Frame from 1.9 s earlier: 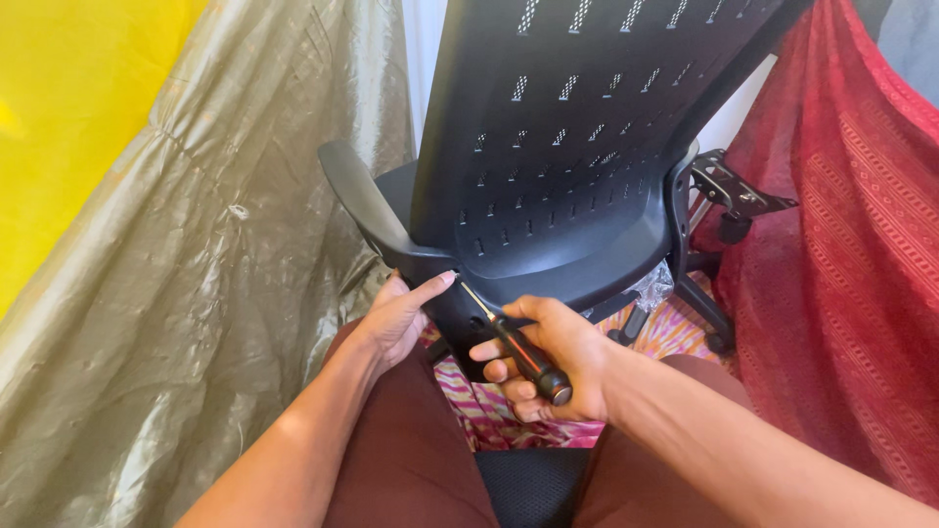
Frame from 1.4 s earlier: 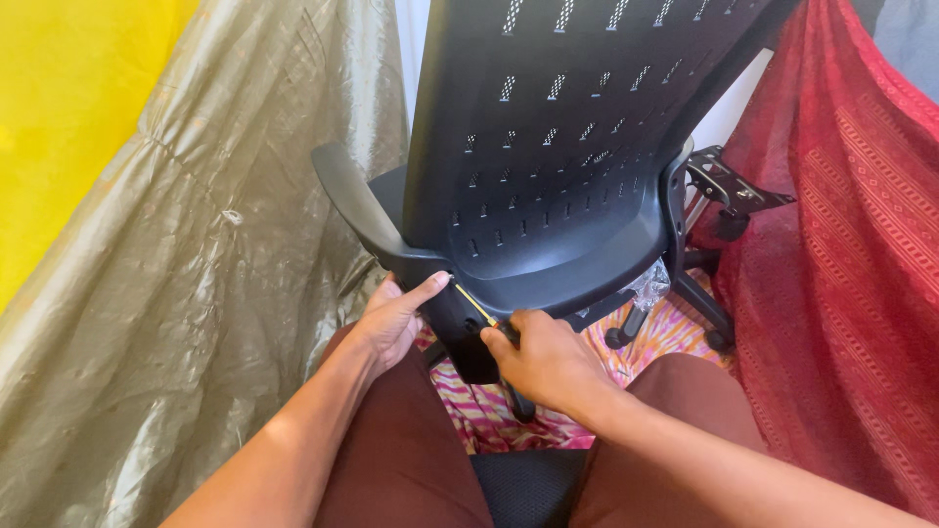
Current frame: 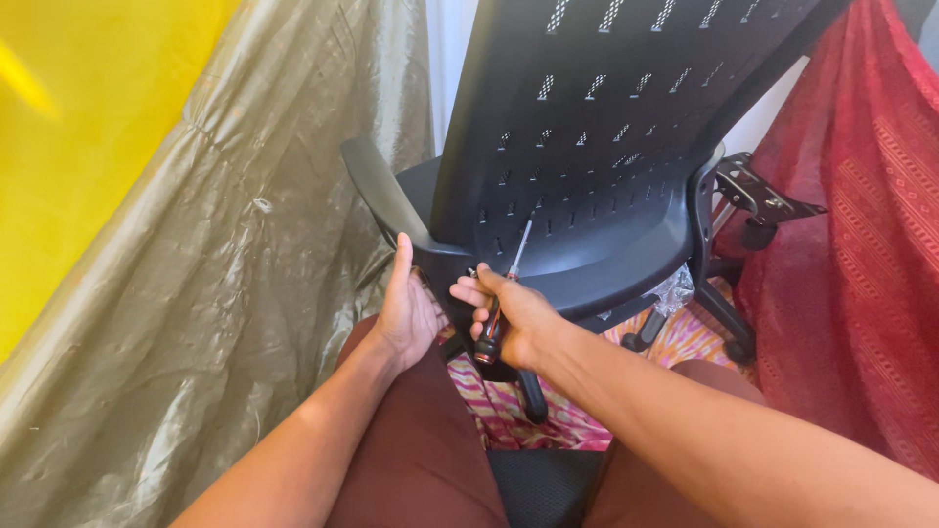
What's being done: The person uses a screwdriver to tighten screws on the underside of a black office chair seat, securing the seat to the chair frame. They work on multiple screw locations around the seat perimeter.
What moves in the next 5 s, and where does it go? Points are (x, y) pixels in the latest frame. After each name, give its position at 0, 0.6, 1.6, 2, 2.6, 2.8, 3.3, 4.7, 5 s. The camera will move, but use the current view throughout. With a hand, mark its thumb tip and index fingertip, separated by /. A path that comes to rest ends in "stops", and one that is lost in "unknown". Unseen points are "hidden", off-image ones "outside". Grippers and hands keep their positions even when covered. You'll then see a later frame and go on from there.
black-handled screwdriver: (502, 296) (514, 277) (546, 292) (555, 310) (580, 311) (611, 300) (636, 293) (525, 335) (556, 324)
black office chair: (575, 182) (578, 182) (583, 186) (584, 186) (584, 186) (582, 187) (581, 186) (560, 188) (555, 184)
small silver screw: (471, 271) hidden (492, 276) (498, 295) hidden hidden hidden hidden hidden
left hand: (397, 237)/(462, 258) (400, 236)/(462, 257) (466, 263)/(462, 273) (499, 306)/(479, 344) (410, 275)/(421, 282) (456, 268)/(401, 282) (494, 281)/(404, 268) (449, 263)/(427, 279) (444, 259)/(423, 282)
right hand: (481, 266)/(466, 280) (466, 270)/(478, 287) (504, 280)/(506, 284) (513, 308)/(510, 310) (552, 308)/(551, 319) (589, 301)/(589, 310) (620, 290)/(622, 295) (516, 336)/(520, 347) (542, 324)/(542, 337)

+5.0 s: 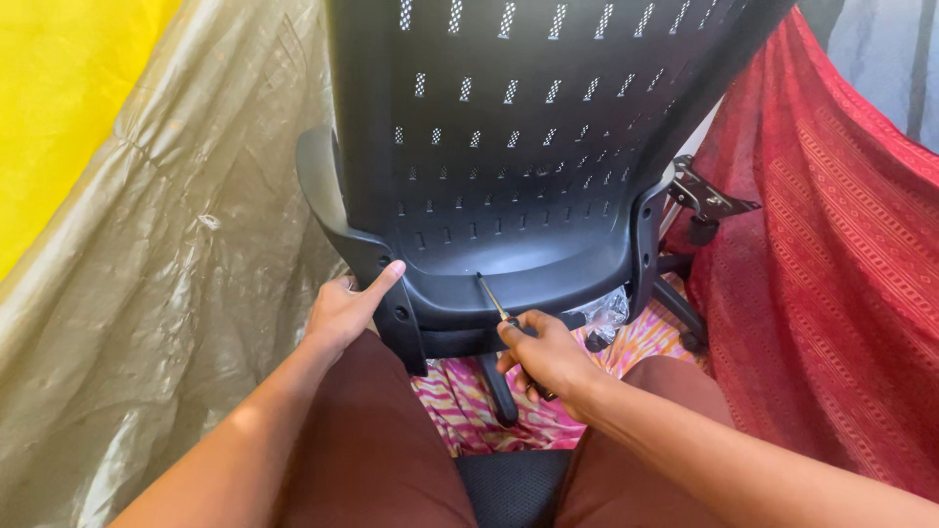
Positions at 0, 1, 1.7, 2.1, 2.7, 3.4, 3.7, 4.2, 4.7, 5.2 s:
black-handled screwdriver: (514, 326) (446, 374) (470, 356) (472, 357) (469, 351) (467, 359) (468, 331) (480, 353) (473, 355) (483, 346)
black office chair: (505, 188) (511, 187) (526, 179) stops
left hand: (398, 268)/(381, 292) (407, 274)/(382, 293) (430, 266)/(425, 295) (430, 257)/(417, 299) (427, 252)/(416, 292) (430, 252)/(421, 292) (431, 253)/(422, 293) (431, 254)/(419, 293) (429, 253)/(422, 285) (427, 259)/(424, 280)
right hand: (499, 327)/(501, 339) (439, 342)/(424, 366) (455, 350)/(455, 368) (456, 350)/(457, 366) (453, 363)/(461, 360) (456, 342)/(449, 352) (459, 341)/(458, 353) (463, 334)/(475, 348) (465, 335)/(453, 357) (466, 313)/(467, 350)

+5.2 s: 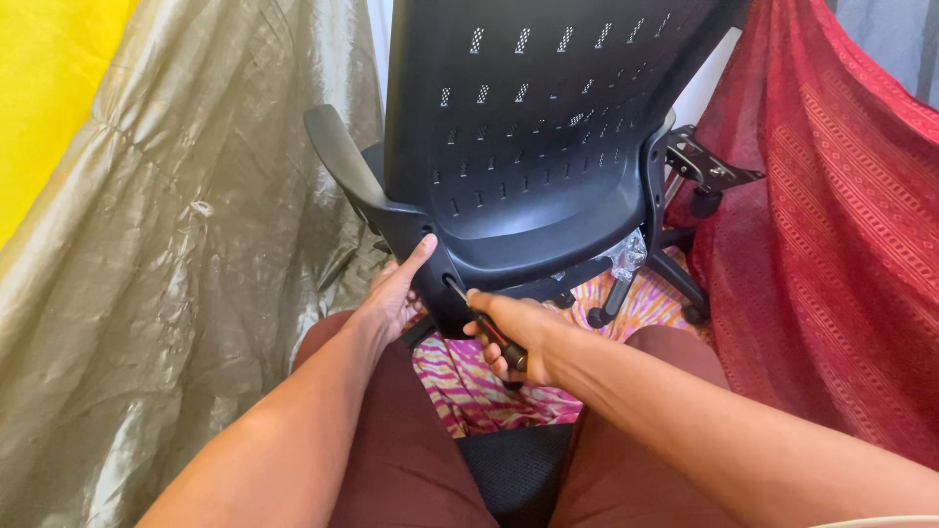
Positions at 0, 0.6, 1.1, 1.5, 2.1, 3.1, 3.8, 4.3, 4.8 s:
black-handled screwdriver: (489, 327) (486, 324) (488, 325) (485, 339) (478, 329) (476, 331) (486, 310) (462, 291) (479, 315)
right hand: (470, 294)/(473, 331) (480, 297)/(464, 329) (467, 318)/(490, 323) (470, 322)/(465, 342) (470, 306)/(463, 330) (467, 308)/(463, 326) (486, 295)/(467, 313) (481, 309)/(491, 313) (478, 294)/(468, 314)

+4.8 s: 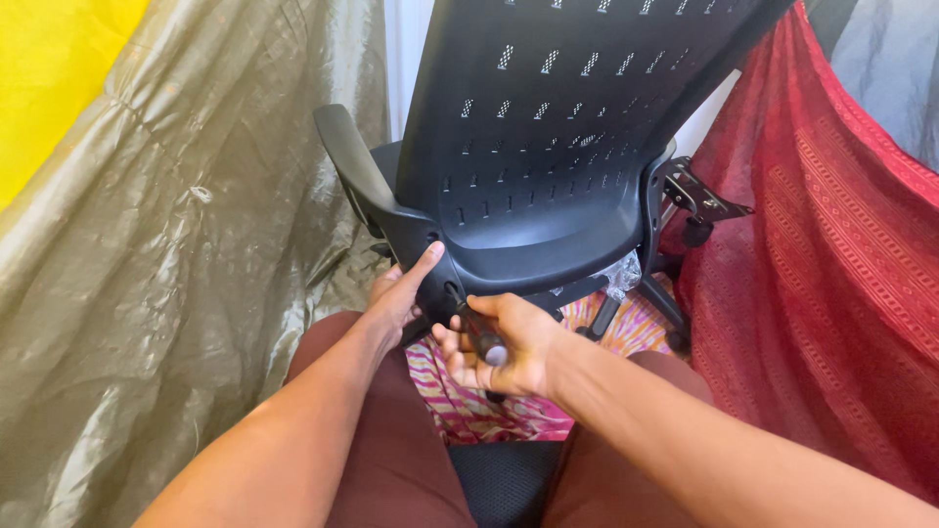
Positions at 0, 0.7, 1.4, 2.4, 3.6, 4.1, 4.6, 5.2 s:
black-handled screwdriver: (477, 327) (474, 312) (600, 285) (632, 290) (614, 315) (617, 313) (611, 312) (624, 323)
black office chair: (538, 167) (534, 164) (513, 177) (495, 174) (494, 184) (487, 191) (495, 189) (485, 185)
left hand: (436, 249)/(437, 267) (434, 247)/(434, 267) (416, 244)/(344, 242) (360, 229)/(312, 216) (351, 248)/(308, 234) (430, 273)/(436, 271) (482, 299)/(490, 290) (458, 286)/(468, 344)
right hand: (477, 306)/(467, 326) (474, 330)/(490, 320) (583, 282)/(598, 289) (585, 303)/(616, 301) (579, 327)/(606, 331) (582, 325)/(606, 328) (581, 321)/(606, 333) (613, 316)/(605, 341)

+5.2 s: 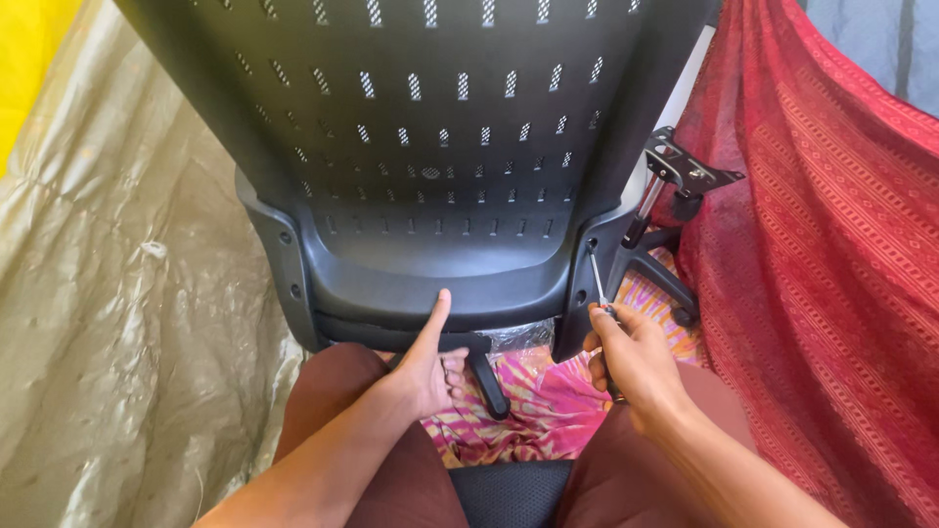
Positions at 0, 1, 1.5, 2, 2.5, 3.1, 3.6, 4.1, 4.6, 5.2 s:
black-handled screwdriver: (607, 314) (603, 318) (606, 316) (604, 312) (619, 308) (612, 305) (619, 294) (616, 299) (622, 299) (628, 295)
black office chair: (436, 194) (433, 187) (434, 188) (433, 187) (445, 180) (445, 180) (445, 180) (445, 180) (445, 177) (450, 187)
left hand: (437, 293)/(455, 350) (431, 295)/(456, 328) (434, 297)/(454, 322) (430, 297)/(443, 339) (467, 302)/(457, 346) (504, 216)/(530, 196) (524, 273)/(522, 267) (409, 225)/(416, 224) (330, 173)/(256, 156) (306, 209)/(292, 187)
right hand: (595, 308)/(590, 334) (601, 295)/(577, 299) (617, 286)/(577, 289) (599, 279)/(587, 310) (619, 280)/(595, 307) (612, 283)/(591, 303) (625, 278)/(598, 290) (623, 281)/(597, 298) (626, 280)/(599, 299) (632, 277)/(607, 299)

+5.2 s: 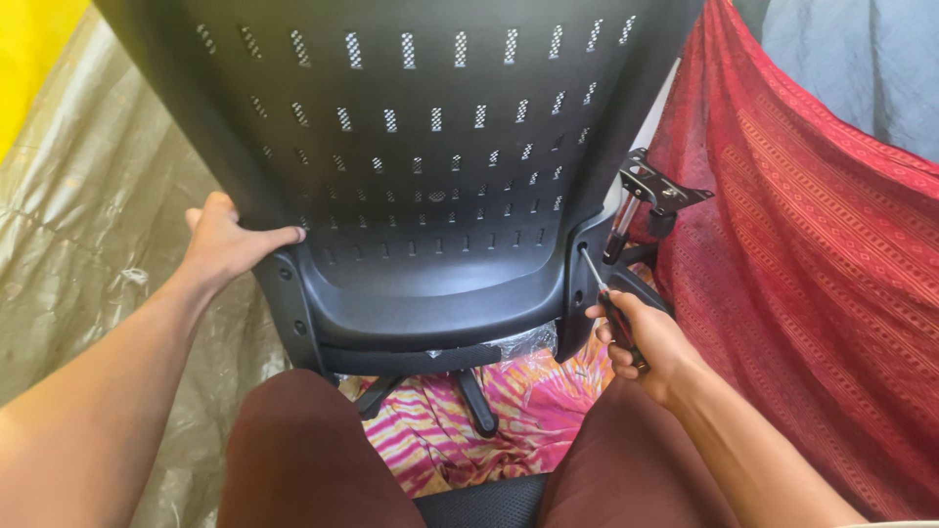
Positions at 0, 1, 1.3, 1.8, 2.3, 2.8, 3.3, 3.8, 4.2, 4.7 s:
black-handled screwdriver: (613, 311) (611, 304) (617, 293) (627, 281) (627, 274) (620, 297) (606, 304) (610, 311) (610, 296) (603, 292)
black office chair: (439, 211) (436, 208) (439, 209) (443, 207) (446, 206) (435, 206) (436, 204) (436, 204) (456, 110) (438, 110)
left hand: (296, 236)/(282, 214) (259, 152)/(253, 183) (260, 152)/(250, 195) (259, 155)/(247, 202) (263, 159)/(250, 206) (260, 152)/(252, 188) (311, 217)/(295, 241) (612, 233)/(613, 226) (635, 175)/(627, 176) (607, 180)/(610, 171)
right hand: (616, 293)/(594, 315) (614, 288)/(587, 301) (626, 283)/(598, 283) (613, 279)/(631, 279) (632, 273)/(639, 293) (624, 279)/(609, 297) (607, 284)/(593, 301) (612, 286)/(596, 304) (618, 282)/(600, 291) (611, 278)/(591, 288)

